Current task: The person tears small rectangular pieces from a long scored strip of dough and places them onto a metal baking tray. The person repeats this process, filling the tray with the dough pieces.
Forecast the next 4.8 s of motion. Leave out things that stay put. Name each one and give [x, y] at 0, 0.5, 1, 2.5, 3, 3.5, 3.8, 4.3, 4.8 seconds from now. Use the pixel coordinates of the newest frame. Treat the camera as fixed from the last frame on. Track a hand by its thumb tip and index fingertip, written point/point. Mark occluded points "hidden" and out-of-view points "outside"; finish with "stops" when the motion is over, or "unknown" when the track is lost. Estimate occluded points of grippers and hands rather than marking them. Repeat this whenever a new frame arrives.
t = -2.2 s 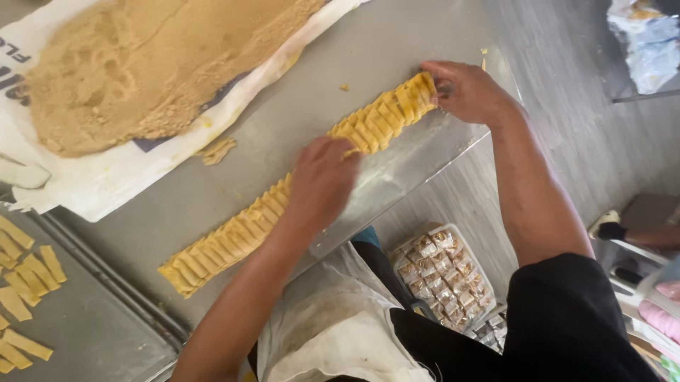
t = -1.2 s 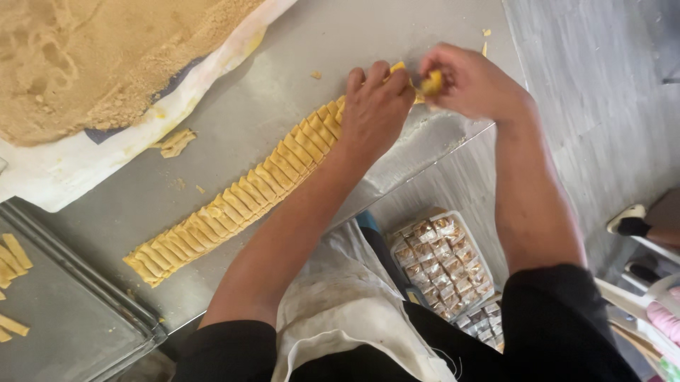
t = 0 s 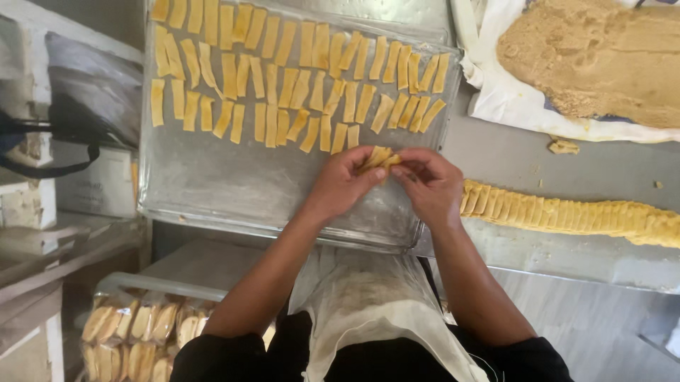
bunch of dough pieces: [381, 160] [367, 164] [335, 160] [377, 174] [390, 168] [392, 162] [388, 153] stops
left hand: [383, 171]/[390, 158] [372, 173]/[377, 165] [344, 163]/[346, 151] [374, 177]/[380, 166] [389, 178]/[392, 175] [390, 170]/[393, 169] [386, 163]/[383, 166] [379, 165]/[381, 163] [383, 162]/[395, 153]
right hand: [395, 169]/[402, 154] [381, 177]/[384, 175] [372, 198]/[377, 190] [386, 175]/[390, 154] [402, 159]/[401, 152] [401, 155]/[408, 135] [408, 146]/[415, 137] [406, 143]/[410, 141] [404, 161]/[415, 146]

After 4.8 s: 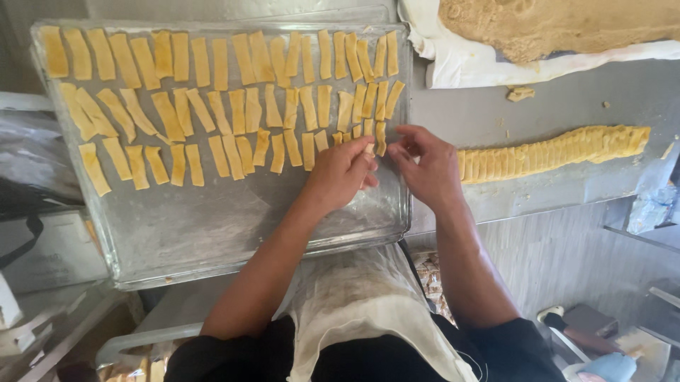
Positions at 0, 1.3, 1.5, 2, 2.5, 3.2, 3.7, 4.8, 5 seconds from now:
bunch of dough pieces: hidden [639, 153] [646, 150] [679, 184] [504, 142] [119, 248] [111, 235] [171, 241] [162, 237]
rectangular dough piece: hidden hidden hidden hidden hidden [135, 199] [134, 217] stops
left hand: [368, 158]/[376, 144] [645, 176]/[651, 169] [652, 170]/[652, 162] [679, 173]/[673, 161] [498, 147]/[497, 130] [117, 256]/[107, 221] [120, 238]/[110, 208] [172, 239]/[183, 218] [153, 241]/[160, 219]
right hand: [389, 151]/[395, 132] [641, 165]/[645, 137] [640, 162]/[645, 144] [670, 192]/outside [511, 154]/[527, 149] [116, 210]/[85, 199] [144, 240]/[133, 215] [170, 238]/[170, 233] [177, 257]/[181, 252]

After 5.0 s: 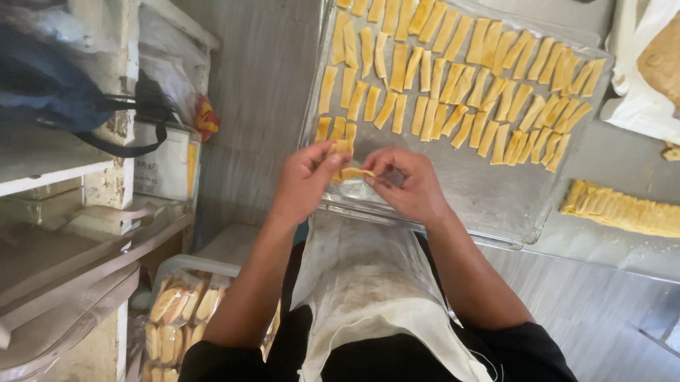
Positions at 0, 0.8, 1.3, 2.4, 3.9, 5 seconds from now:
bunch of dough pieces: [339, 155] [363, 155] hidden hidden hidden hidden
bunch of dough pieces: hidden hidden hidden outside [448, 199] [385, 187]
left hand: [336, 155]/[340, 141] [357, 157]/[364, 135] [395, 164]/[396, 141] outside [444, 204]/[447, 187] [389, 198]/[386, 174]
right hand: [363, 175]/[374, 172] [374, 151]/[381, 127] [412, 157]/[423, 136] outside [461, 214]/[463, 204] [416, 182]/[415, 170]

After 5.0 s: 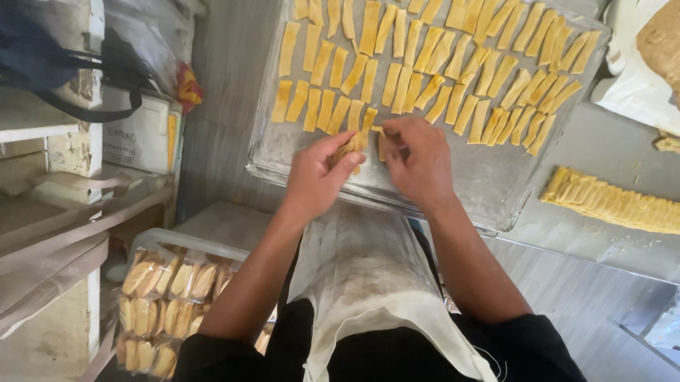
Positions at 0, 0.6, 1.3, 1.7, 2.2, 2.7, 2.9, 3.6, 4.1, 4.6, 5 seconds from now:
bunch of dough pieces: [353, 147] [350, 150] [366, 144] [372, 147] [373, 153] [394, 156] [406, 153] [406, 155] [421, 162] hidden hidden
left hand: [356, 159]/[356, 135] [351, 158]/[354, 131] [364, 147]/[366, 126] [371, 149]/[372, 129] [377, 160]/[373, 136] [396, 163]/[394, 143] [397, 157]/[404, 139] [405, 163]/[403, 143] [416, 171]/[419, 147] [465, 181]/[469, 160] [632, 250]/[649, 241]
right hand: [385, 144]/[385, 129] [389, 137]/[395, 134] [380, 153]/[382, 139] [393, 148]/[393, 133] [389, 155]/[391, 142] [412, 153]/[418, 136] [423, 147]/[435, 131] [425, 157]/[432, 137] [429, 162]/[434, 152] [481, 173]/[499, 147] outside

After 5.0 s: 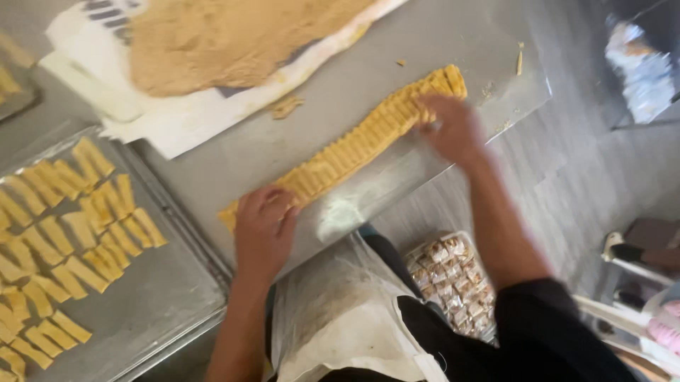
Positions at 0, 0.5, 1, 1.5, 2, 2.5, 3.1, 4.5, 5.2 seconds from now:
bunch of dough pieces: [455, 81] [474, 92] [523, 120] [320, 174] [78, 329] [96, 339] [112, 346] [147, 309] hidden
rectangular dough piece: hidden hidden hidden hidden [125, 359] [64, 342] [64, 342] hidden hidden
left hand: [296, 213]/[292, 198] [474, 113]/[480, 101] [478, 113]/[480, 95] [329, 180]/[327, 163] [93, 325]/[98, 301] [123, 333]/[125, 305] [135, 321]/[142, 303] [167, 310]/[165, 276] [300, 257]/[298, 237]
right hand: [416, 123]/[415, 95] [473, 105]/[459, 81] [509, 134]/[510, 114] [336, 179]/[335, 160] [154, 332]/[143, 324] [126, 324]/[114, 307] [137, 347]/[131, 343] [168, 311]/[156, 291] [371, 196]/[367, 179]

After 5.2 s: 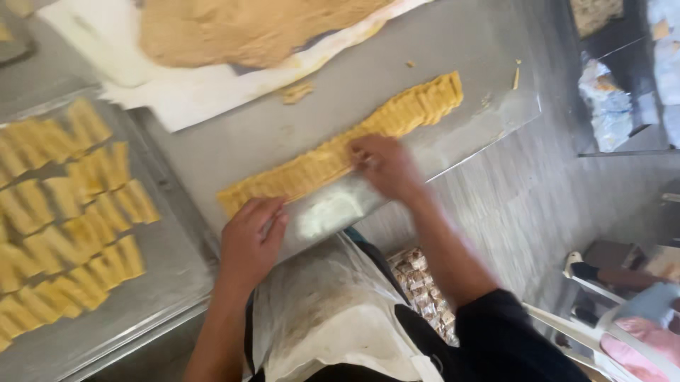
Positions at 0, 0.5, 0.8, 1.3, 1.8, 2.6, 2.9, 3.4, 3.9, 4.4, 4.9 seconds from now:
bunch of dough pieces: [453, 88] [469, 79] [505, 95] [456, 118] [158, 264] [172, 272] [157, 278] [148, 287] [60, 371] outside outside
rectangular dough piece: hidden hidden hidden hidden hidden hidden hidden hidden [139, 343] outside outside
left hand: [286, 214]/[284, 194] [460, 104]/[466, 92] [463, 98]/[464, 93] [437, 131]/[435, 114] [178, 250]/[176, 230] [201, 264]/[203, 241] [184, 257]/[183, 234] [170, 274]/[165, 253] [108, 336]/[99, 321] outside outside
right hand: [356, 163]/[352, 145] [459, 91]/[449, 72] [486, 108]/[485, 97] [452, 129]/[454, 106] [215, 279]/[205, 270] [202, 224]/[189, 211] [196, 265]/[185, 252] [179, 267]/[155, 251] [149, 337]/[130, 328] outside outside

